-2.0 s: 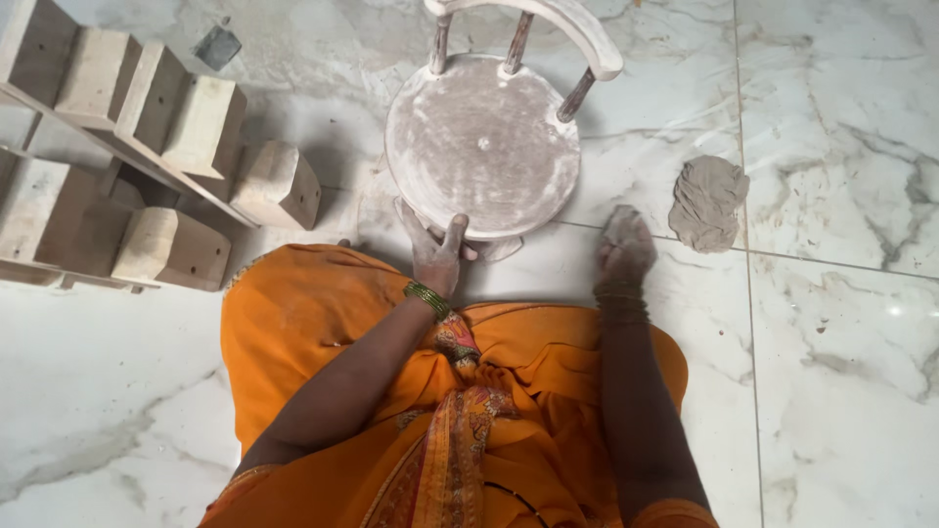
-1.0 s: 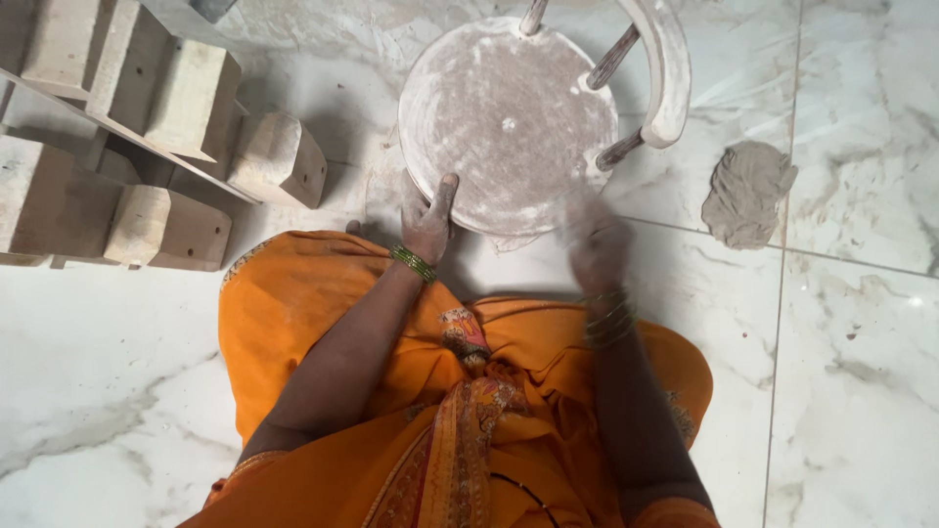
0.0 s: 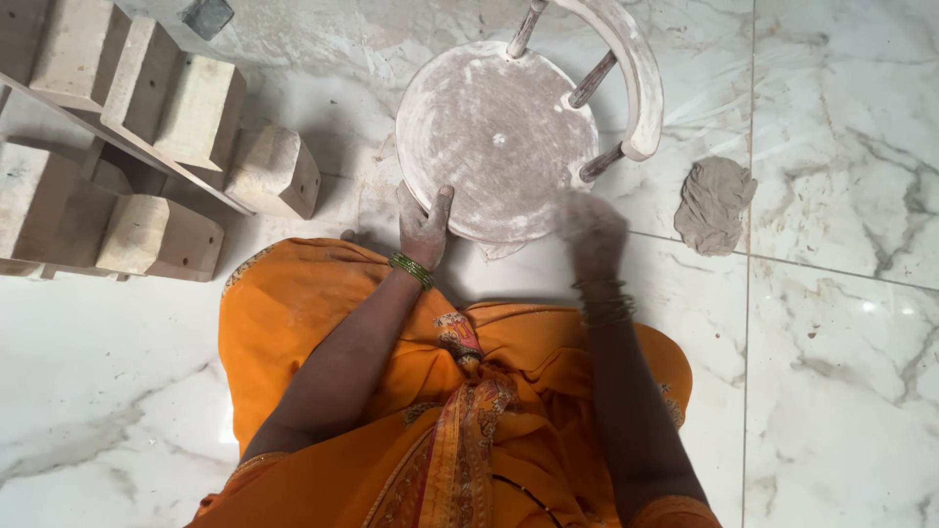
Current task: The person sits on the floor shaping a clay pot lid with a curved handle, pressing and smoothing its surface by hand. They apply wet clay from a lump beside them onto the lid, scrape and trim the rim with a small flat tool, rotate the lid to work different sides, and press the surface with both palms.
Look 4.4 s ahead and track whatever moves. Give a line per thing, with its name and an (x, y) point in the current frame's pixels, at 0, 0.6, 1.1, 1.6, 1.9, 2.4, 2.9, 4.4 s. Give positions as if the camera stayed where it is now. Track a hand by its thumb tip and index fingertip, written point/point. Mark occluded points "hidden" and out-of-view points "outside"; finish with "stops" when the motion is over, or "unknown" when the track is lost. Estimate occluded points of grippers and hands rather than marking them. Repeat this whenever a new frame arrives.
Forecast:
small grey piece of sandpaper: (569, 208) (494, 242) (581, 191) (576, 200) (576, 197) (575, 199) (556, 204) (554, 225)
left hand: (448, 185)/(428, 172) (446, 188)/(428, 172) (440, 194)/(393, 165) (430, 190)/(402, 160) (435, 187)/(406, 156) (436, 185)/(407, 154) (438, 186)/(407, 157) (424, 131)/(402, 132)
right hand: (568, 202)/(560, 201) (500, 228)/(493, 221) (583, 194)/(578, 182) (577, 204)/(569, 197) (580, 201)/(573, 193) (581, 201)/(575, 190) (565, 198)/(556, 198) (559, 219)/(551, 218)

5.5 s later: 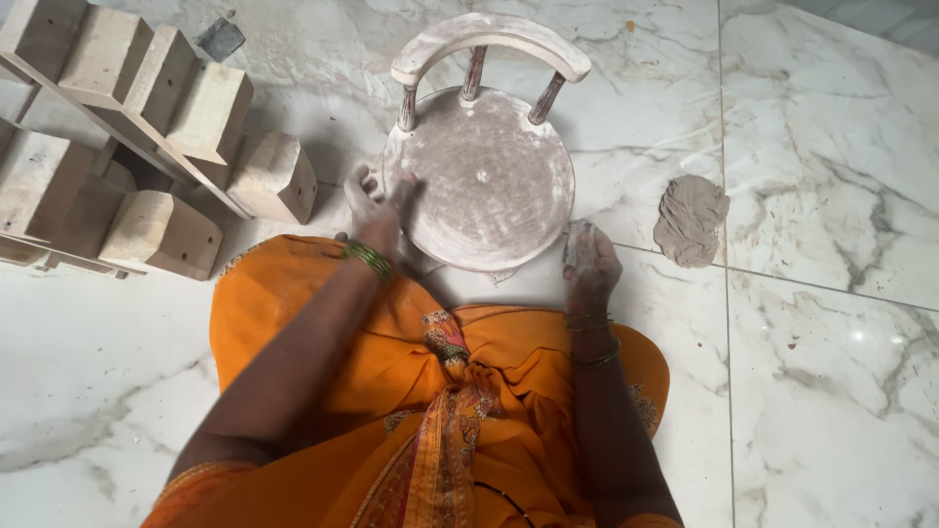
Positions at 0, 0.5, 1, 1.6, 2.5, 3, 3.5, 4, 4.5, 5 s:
small round wooden chair with curved backrest: (481, 176) (489, 195) (485, 199) (505, 184) (507, 186) (495, 180) (494, 165) (498, 158) (497, 163) (497, 174)
small grey piece of sandpaper: (578, 241) (534, 268) (630, 207) (508, 211) (548, 261) (612, 245) (600, 230) (601, 226) (598, 232) (597, 237)
left hand: (410, 172)/(366, 165) (430, 193)/(403, 175) (424, 201)/(400, 178) (418, 191)/(416, 175) (439, 195)/(408, 167) (436, 197)/(397, 167) (457, 220)/(430, 189) (457, 210)/(397, 168) (440, 202)/(393, 170) (431, 206)/(404, 177)
right hand: (583, 234)/(577, 224) (526, 264)/(517, 257) (632, 200)/(625, 198) (502, 202)/(501, 203) (549, 265)/(550, 252) (616, 236)/(607, 238) (604, 216)/(599, 214) (608, 212)/(602, 211) (606, 221)/(601, 221) (603, 232)/(597, 227)

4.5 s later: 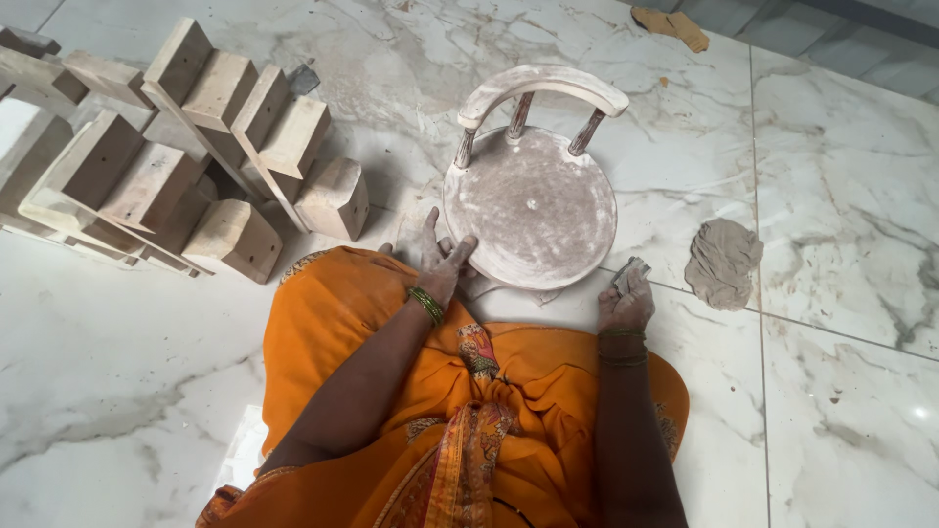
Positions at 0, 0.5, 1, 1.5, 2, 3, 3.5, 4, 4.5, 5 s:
small round wooden chair with curved backrest: (533, 202) (532, 212) (530, 221) (537, 221) (541, 225) (545, 225) (545, 223) (549, 222) stops
small grey piece of sandpaper: (629, 274) (628, 279) (630, 284) (630, 283) (637, 288) (608, 295) (614, 292) (610, 296) (589, 304) (583, 304)
left hand: (476, 235)/(434, 204) (467, 238)/(443, 211) (456, 242)/(456, 227) (484, 272)/(470, 248) (502, 285)/(486, 279) (483, 275)/(471, 248) (483, 274)/(472, 248) (490, 273)/(481, 253) stops
right hand: (637, 263)/(632, 264) (635, 274)/(628, 269) (635, 280)/(627, 275) (635, 281)/(628, 276) (641, 286)/(636, 285) (602, 285)/(598, 292) (608, 285)/(603, 291) (607, 283)/(605, 302) (591, 290)/(587, 304) (587, 296)/(580, 301)

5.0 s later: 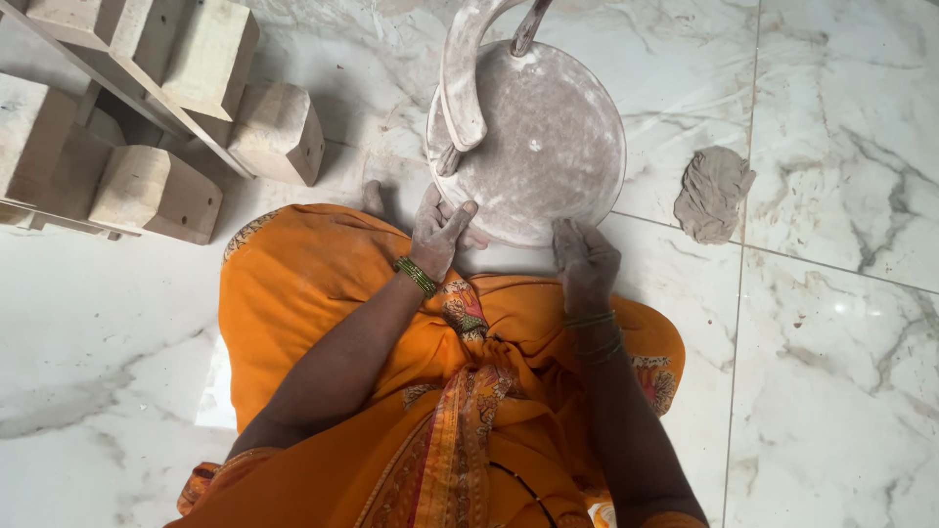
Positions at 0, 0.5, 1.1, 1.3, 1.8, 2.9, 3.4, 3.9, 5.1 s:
small grey piece of sandpaper: (563, 236) (566, 234) (606, 230) (609, 230) (542, 254) (548, 254) (544, 249) (540, 254) (588, 257)
left hand: (473, 206)/(460, 178) (476, 205)/(460, 174) (449, 184)/(437, 150) (459, 207)/(454, 182) (450, 180)/(418, 151) (503, 224)/(499, 226) (497, 219)/(510, 213) (507, 221)/(488, 222) (455, 183)/(404, 152)
right hand: (568, 227)/(561, 233) (569, 224)/(570, 251) (617, 226)/(613, 211) (621, 220)/(608, 221) (543, 247)/(548, 229) (553, 233)/(558, 249) (559, 231)/(547, 247) (555, 238)/(545, 252) (605, 248)/(606, 224)

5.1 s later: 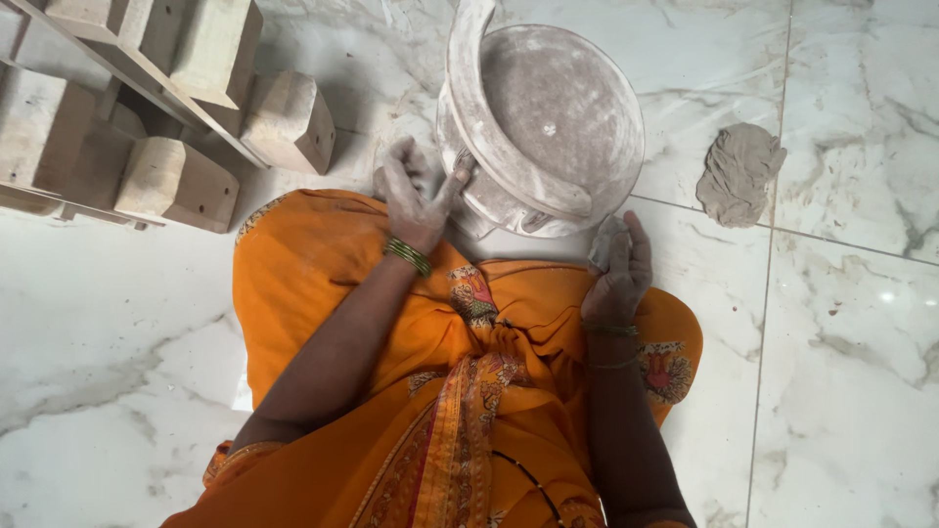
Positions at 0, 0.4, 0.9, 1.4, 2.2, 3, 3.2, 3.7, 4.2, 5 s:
small grey piece of sandpaper: (607, 243) (568, 245) (639, 207) (575, 231) (576, 245) stops
left hand: (469, 170)/(419, 140) (462, 165)/(451, 163) (521, 214)/(501, 211) (539, 221)/(545, 192) (537, 232)/(549, 182) (527, 232)/(540, 192) stops
right hand: (625, 233)/(626, 209) (584, 241)/(590, 221) (646, 197)/(659, 182) (583, 242)/(584, 232) (594, 259)/(578, 236) (579, 241)/(579, 235) (577, 240)/(578, 234) (579, 243)/(580, 236) (579, 242)/(579, 242) (576, 241)/(578, 244)

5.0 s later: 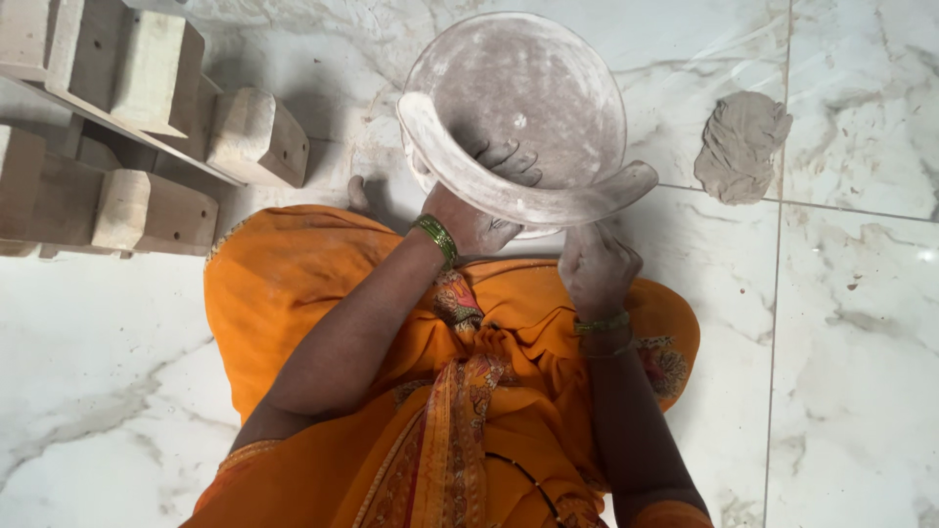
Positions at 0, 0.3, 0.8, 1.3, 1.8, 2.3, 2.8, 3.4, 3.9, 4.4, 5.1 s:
small grey piece of sandpaper: (578, 232) (577, 234) (669, 208) (617, 210) (613, 213) (615, 214) (599, 222) (607, 217) (612, 211) (619, 212) (625, 206)
left hand: (528, 221)/(537, 177) (527, 221)/(534, 183) (523, 213)/(539, 168) (524, 215)/(539, 170) (524, 216)/(535, 172) (526, 217)/(539, 173) (537, 213)/(544, 174) (543, 215)/(551, 175) (554, 214)/(556, 168) (555, 216)/(553, 170) (552, 216)/(548, 174)
right hand: (574, 228)/(576, 231) (579, 231)/(578, 226) (659, 224)/(651, 229) (604, 209)/(588, 234) (601, 208)/(595, 229) (610, 204)/(597, 223) (591, 212)/(586, 229) (608, 210)/(601, 203) (627, 197)/(614, 209) (625, 204)/(611, 214) (626, 195)/(604, 206)

